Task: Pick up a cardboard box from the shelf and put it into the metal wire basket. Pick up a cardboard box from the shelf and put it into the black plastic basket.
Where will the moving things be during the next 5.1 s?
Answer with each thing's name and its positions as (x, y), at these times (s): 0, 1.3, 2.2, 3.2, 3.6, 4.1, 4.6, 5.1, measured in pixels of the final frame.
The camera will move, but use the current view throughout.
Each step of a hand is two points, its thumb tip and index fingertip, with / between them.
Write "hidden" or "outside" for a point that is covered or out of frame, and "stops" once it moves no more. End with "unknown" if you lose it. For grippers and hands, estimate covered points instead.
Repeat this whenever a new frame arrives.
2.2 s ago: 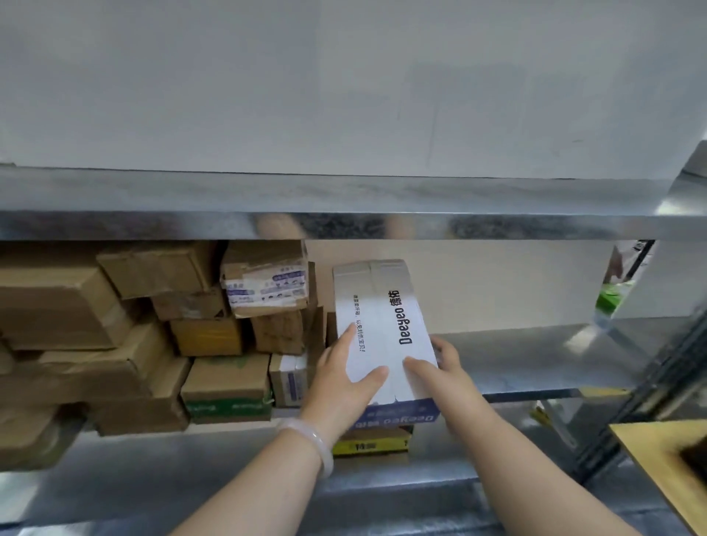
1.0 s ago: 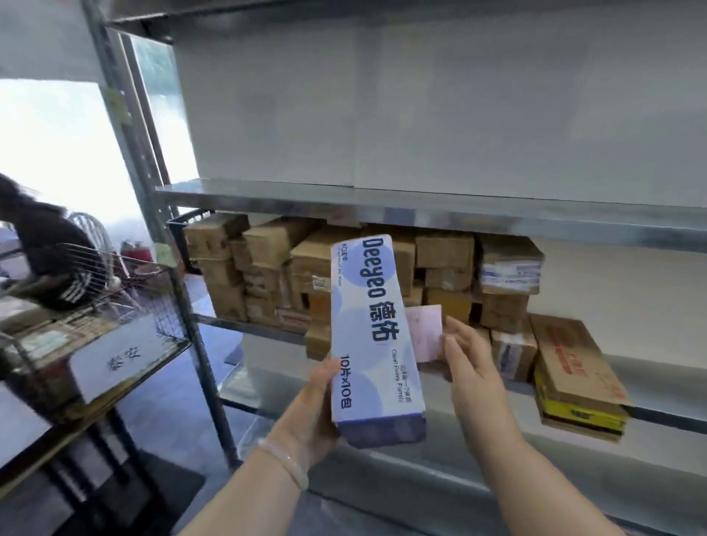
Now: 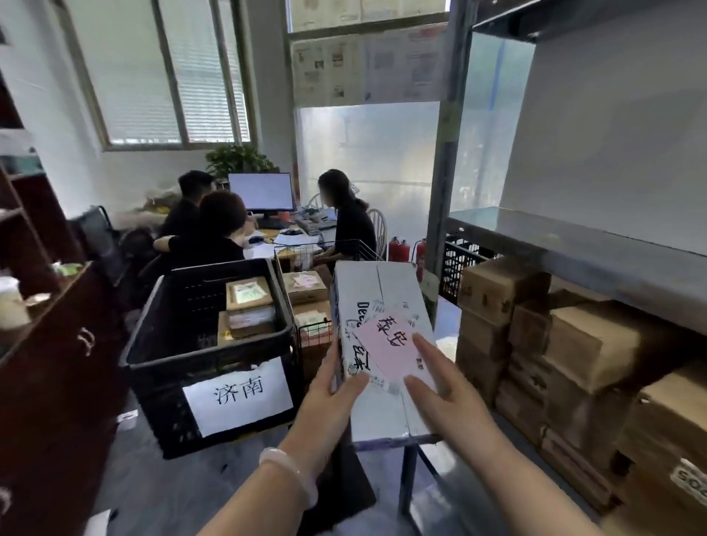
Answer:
white and blue Deeyeo box: (382, 348) (352, 278) (340, 301) (347, 302) stops
left hand: (366, 371)/(349, 332) (348, 276)/(332, 261) (346, 296)/(335, 287) (359, 281)/(357, 253) (436, 305)/(445, 262) outside unknown
right hand: (406, 374)/(412, 333) (351, 269)/(354, 257) (350, 295)/(349, 288) (360, 284)/(379, 256) (425, 313)/(457, 272) outside unknown

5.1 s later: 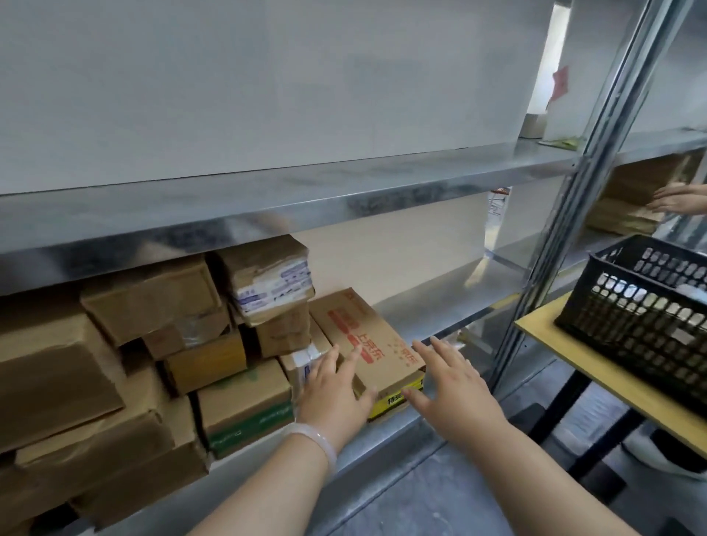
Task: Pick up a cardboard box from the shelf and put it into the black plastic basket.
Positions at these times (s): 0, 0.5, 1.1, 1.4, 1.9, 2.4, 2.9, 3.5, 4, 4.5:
red-printed cardboard box with yellow tape: (366, 346) (363, 337) (415, 307) (462, 313) (422, 360) outside hidden hidden hidden hidden
left hand: (375, 380)/(355, 339) (377, 370)/(351, 345) (442, 325)/(382, 313) (489, 321)/(402, 319) (380, 401)/(362, 367) outside unknown
right hand: (400, 382)/(415, 332) (386, 354)/(392, 323) (447, 350)/(443, 304) (501, 327)/(490, 310) (448, 356)/(432, 321) outside unknown

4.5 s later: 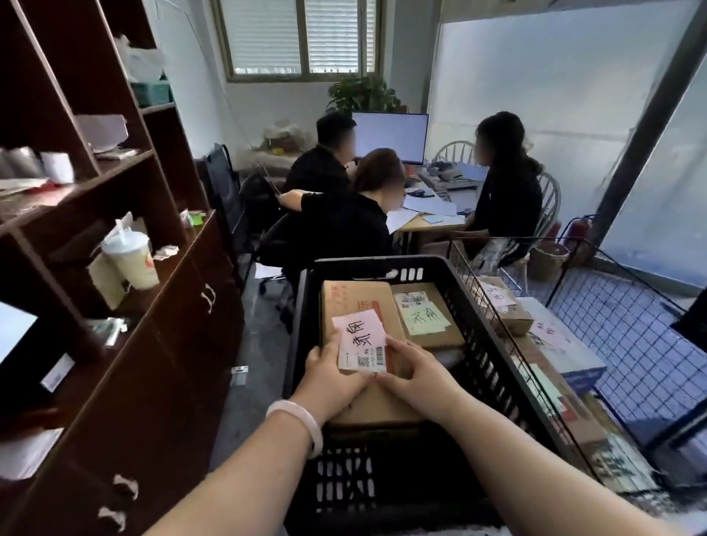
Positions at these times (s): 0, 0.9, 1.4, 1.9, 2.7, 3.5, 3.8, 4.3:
red-printed cardboard box with yellow tape: (365, 348) (344, 341) (346, 351) (339, 346) stops
left hand: (370, 369)/(336, 328) (351, 358)/(338, 330) (359, 327)/(355, 292) (531, 387)/(534, 316) unknown
right hand: (374, 375)/(385, 333) (347, 356)/(354, 328) (369, 343)/(374, 307) (522, 414)/(560, 351) unknown

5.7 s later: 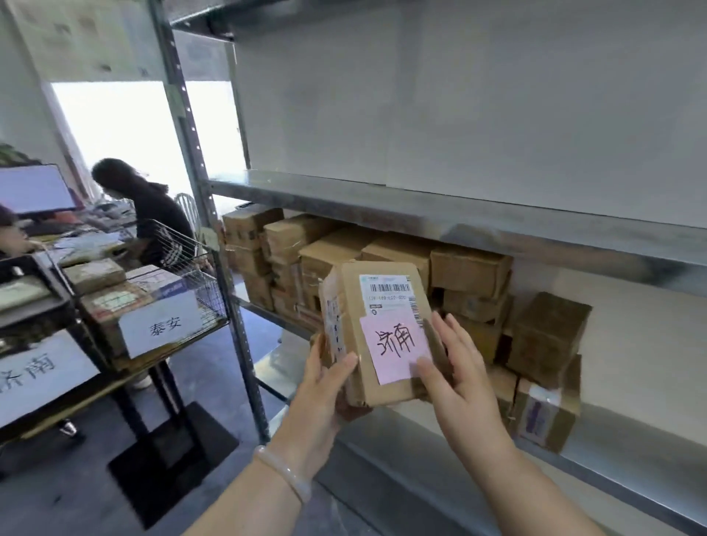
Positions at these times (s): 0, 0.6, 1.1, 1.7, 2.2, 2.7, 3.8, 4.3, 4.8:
cardboard box with printed tape and pink note: (381, 332) (88, 325) outside outside outside (5, 272) hidden hidden hidden
small cardboard box with blue note: (547, 337) (547, 337) (547, 337) (547, 337) (547, 337) (547, 337) (547, 337) (547, 337) (544, 312)
left hand: (365, 355)/(344, 325) (53, 352)/(21, 320) outside outside outside outside (287, 355)/(313, 303) (450, 396)/(478, 345) (583, 343)/(578, 306)
right hand: (415, 354)/(428, 313) (88, 347)/(98, 299) outside (20, 254)/(24, 240) (30, 254)/(39, 244) (32, 260)/(38, 248) (278, 368)/(324, 328) (421, 416)/(488, 385) (539, 384)/(596, 349)

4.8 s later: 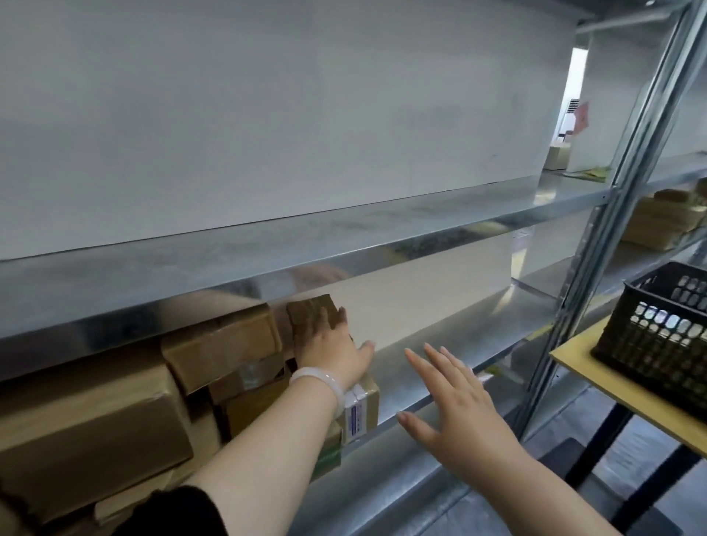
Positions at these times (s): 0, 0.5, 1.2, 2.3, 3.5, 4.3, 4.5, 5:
small cardboard box with blue note: (315, 324) (335, 331) (315, 426) hidden hidden hidden hidden hidden
left hand: (371, 336)/(340, 304) (368, 335)/(340, 307) (354, 491)/(301, 447) unknown
right hand: (397, 408)/(409, 343) (430, 372)/(426, 322) (400, 425)/(363, 368) unknown

